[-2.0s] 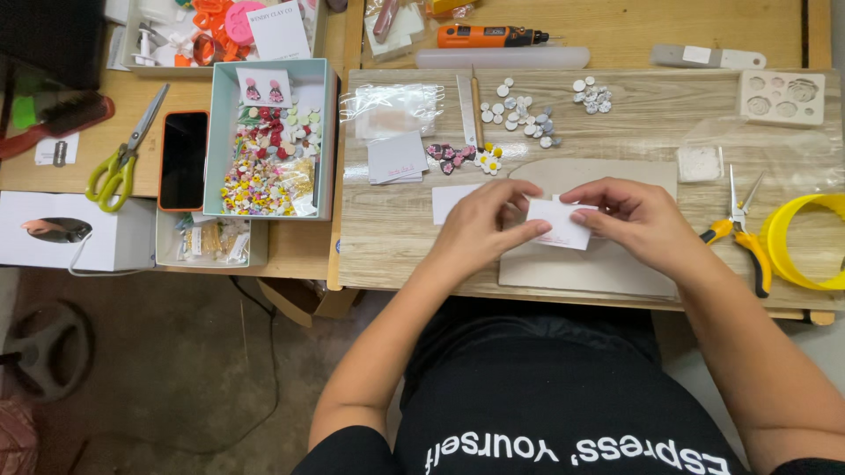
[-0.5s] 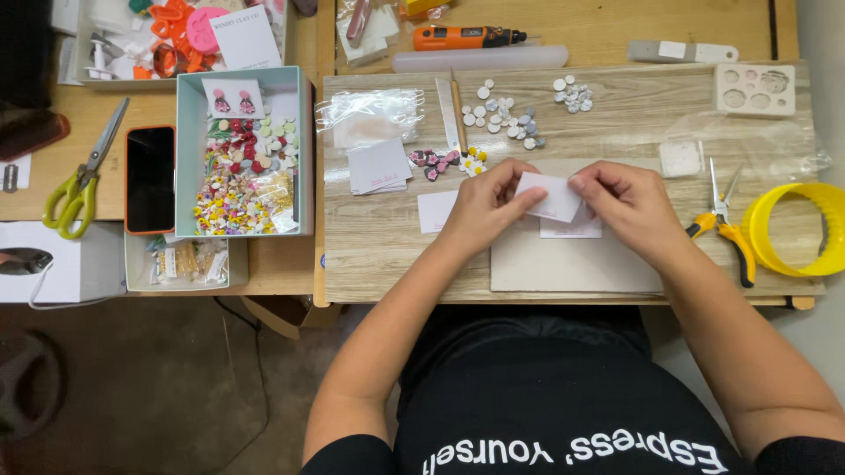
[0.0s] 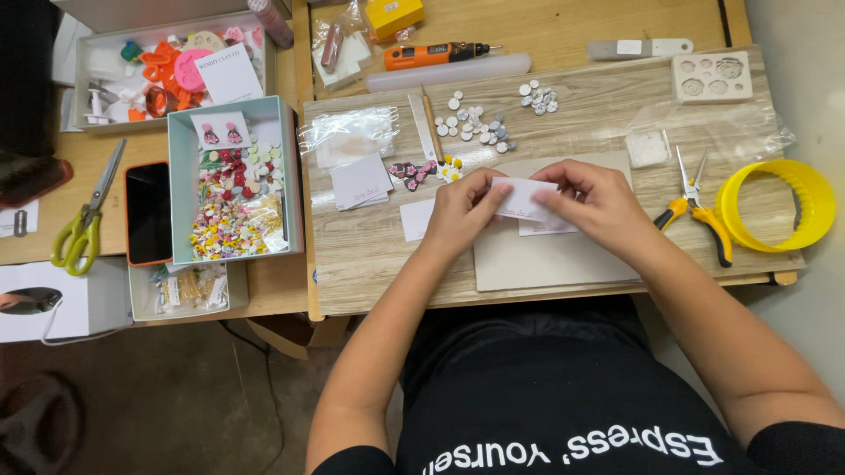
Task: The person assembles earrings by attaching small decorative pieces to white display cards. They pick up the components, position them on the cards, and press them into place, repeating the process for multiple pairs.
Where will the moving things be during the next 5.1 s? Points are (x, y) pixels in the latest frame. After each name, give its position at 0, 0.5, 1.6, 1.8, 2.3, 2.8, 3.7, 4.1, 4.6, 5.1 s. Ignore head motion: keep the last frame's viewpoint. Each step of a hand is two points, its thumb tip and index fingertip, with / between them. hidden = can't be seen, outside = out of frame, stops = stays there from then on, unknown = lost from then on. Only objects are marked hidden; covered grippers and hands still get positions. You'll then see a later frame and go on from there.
white earring display card: (524, 199) (522, 206) (504, 193) (510, 192) (512, 198) (505, 192) (429, 166) (502, 243) (489, 214) (412, 151)
left hand: (505, 187)/(510, 186) (497, 179)/(510, 192) (493, 184)/(489, 198) (484, 175)/(497, 195) (493, 179)/(497, 208) (504, 190)/(505, 179) (402, 170)/(413, 153) (507, 223)/(512, 217) (485, 195)/(491, 191) (384, 139)/(396, 135)
right hand: (536, 195)/(537, 182) (534, 202)/(537, 193) (537, 179)/(527, 181) (529, 197)/(532, 189) (531, 181)/(528, 185) (533, 179)/(527, 182) (528, 180)/(525, 174) (539, 177)/(536, 174) (529, 175)/(525, 169) (518, 173)/(514, 166)

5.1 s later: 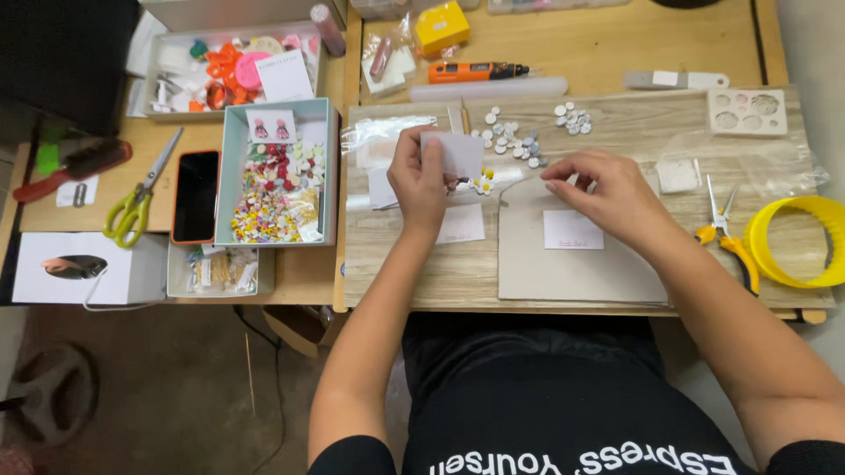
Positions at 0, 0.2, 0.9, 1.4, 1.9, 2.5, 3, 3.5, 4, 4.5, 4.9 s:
white earring display card: (453, 154) (461, 137) (478, 149) (481, 150) (552, 163) (566, 173) (562, 173) stops
small gray-white clay earring: hidden hidden hidden (526, 93) (558, 173) (560, 184) (556, 183) (556, 185) (555, 185) (553, 187) (547, 182)
left hand: (427, 141)/(439, 138) (437, 123)/(446, 121) (462, 131)/(471, 135) (465, 136)/(470, 134) (525, 154)/(538, 145) (545, 165)/(558, 151) (545, 166)/(559, 151) (548, 167)/(561, 153) (548, 169)/(561, 156) (553, 176)/(562, 159) (541, 167)/(553, 158)
right hand: (552, 184)/(548, 177) (542, 174)/(540, 164) (509, 124)/(510, 124) (534, 95)/(527, 84) (571, 172)/(566, 160) (565, 180)/(565, 169) (565, 181)/(564, 171) (563, 181)/(563, 171) (563, 180)/(562, 171) (562, 178)/(568, 170) (596, 158)/(596, 155)

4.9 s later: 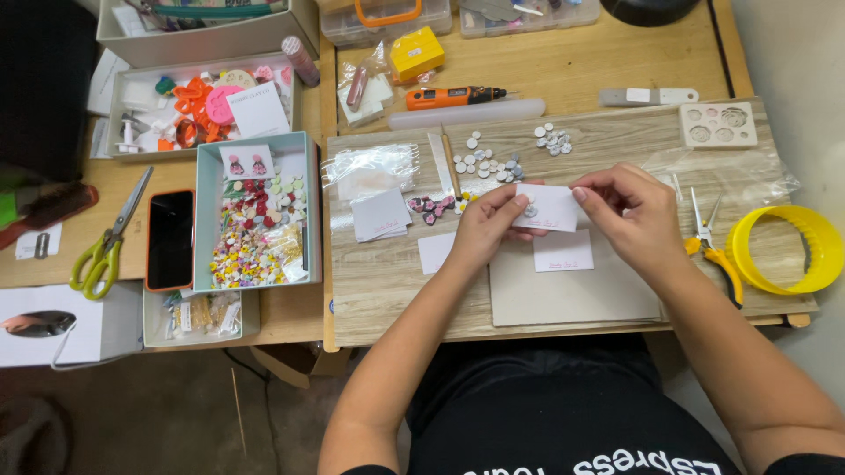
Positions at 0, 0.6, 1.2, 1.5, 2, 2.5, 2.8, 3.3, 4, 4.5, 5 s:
white earring display card: (545, 207) (583, 219) (613, 215) (607, 211) (598, 208) (591, 206) (593, 215) stops
small gray-white clay earring: (531, 210) (566, 216) (599, 210) (592, 207) (583, 204) (575, 202) (579, 208) stops
left hand: (525, 197)/(535, 186) (570, 214)/(574, 199) (606, 208)/(604, 197) (597, 205)/(599, 193) (589, 202)/(590, 190) (581, 200)/(582, 189) (585, 205)/(592, 197) stops
right hand: (578, 188)/(578, 185) (679, 178)/(681, 173) (665, 184)/(674, 188) (665, 182)/(677, 183) (653, 185)/(669, 188) (654, 188)/(675, 191) (653, 194)/(671, 196) (614, 208)/(623, 206) (617, 210)/(615, 194) (626, 206)/(620, 195) (615, 212)/(619, 198)

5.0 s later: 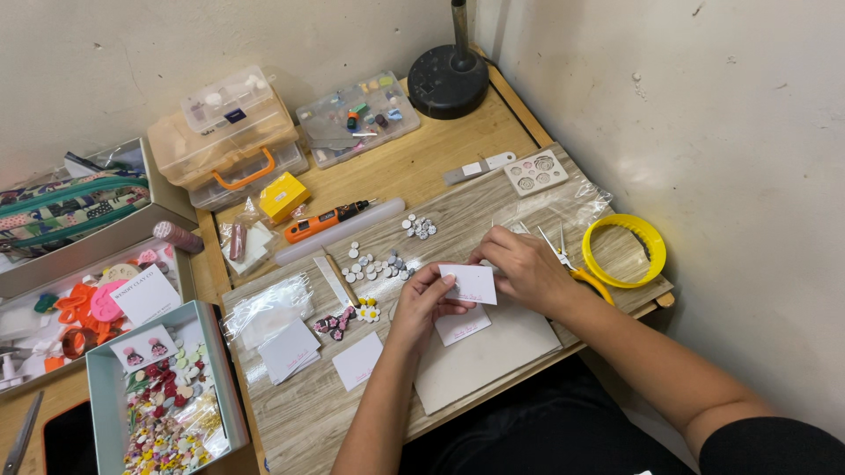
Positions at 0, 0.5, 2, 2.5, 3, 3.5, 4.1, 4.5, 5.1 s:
white earring display card: (467, 284) (468, 283) (471, 286) (471, 285) (477, 288) (485, 291) (490, 296) (488, 299) (488, 304)
small gray-white clay earring: (453, 280) (453, 279) (457, 280) (456, 280) (460, 280) (463, 290) (467, 298) stops
left hand: (453, 277)/(460, 269) (453, 276)/(461, 268) (459, 279)/(464, 270) (458, 279)/(464, 269) (463, 282)/(467, 268) (466, 291)/(460, 282) (470, 301)/(463, 291) stops
right hand: (480, 273)/(477, 263) (481, 272)/(476, 262) (482, 279)/(483, 267) (482, 280)/(482, 268) (474, 270)/(481, 268) (469, 271)/(468, 270) (473, 282)/(471, 278) (471, 284)/(470, 281) (470, 290)/(469, 290)

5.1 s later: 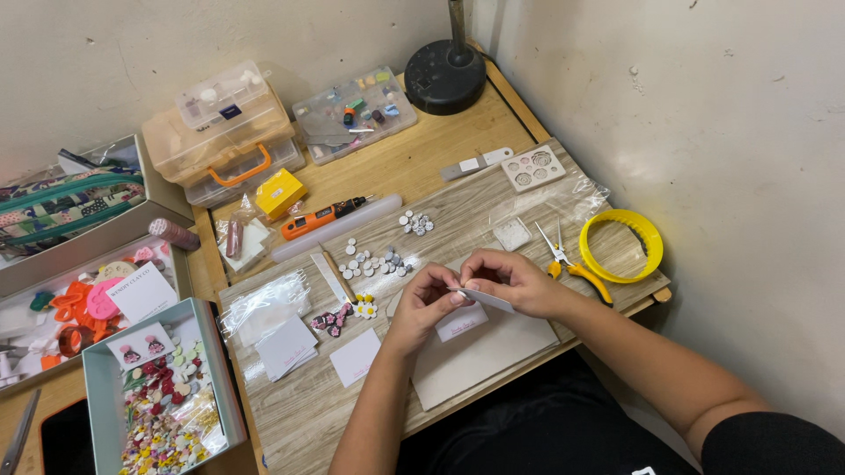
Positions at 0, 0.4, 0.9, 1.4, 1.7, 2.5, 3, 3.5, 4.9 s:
white earring display card: (485, 298) (482, 301) (482, 303) (479, 309) (480, 308) (481, 308) (475, 304) (478, 309) (477, 314)

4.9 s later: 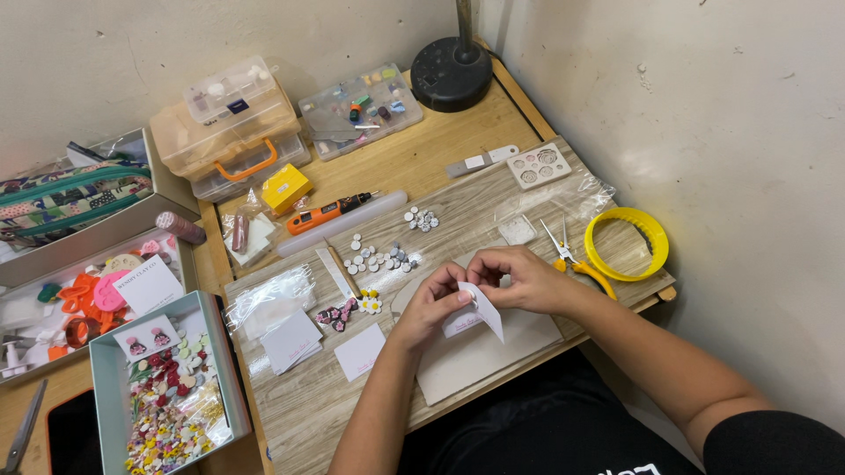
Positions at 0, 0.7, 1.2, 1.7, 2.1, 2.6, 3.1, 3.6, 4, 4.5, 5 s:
white earring display card: (485, 310) (483, 312) (482, 300) (483, 313) (482, 315) (484, 303) (483, 307) (479, 296) (469, 283) (461, 268) (456, 259)
small gray-white clay earring: (471, 298) (470, 300) (465, 294) (467, 301) (469, 302) (465, 295) (467, 298) (461, 293) (453, 280) (447, 268) (439, 265)
left hand: (473, 296)/(467, 286) (472, 294)/(469, 286) (461, 288)/(457, 281) (468, 293)/(466, 285) (470, 295)/(468, 286) (462, 289)/(457, 281) (466, 291)/(461, 283) (460, 286)/(457, 278) (450, 278)/(445, 271) (459, 266)/(447, 250) (452, 271)/(436, 241)
right hand: (473, 292)/(475, 286) (472, 295)/(476, 288) (473, 285)/(473, 282) (469, 295)/(473, 288) (471, 298)/(474, 291) (472, 286)/(471, 283) (467, 299)/(475, 285) (470, 285)/(468, 278) (484, 290)/(470, 270) (470, 265)/(462, 252) (467, 261)/(459, 241)

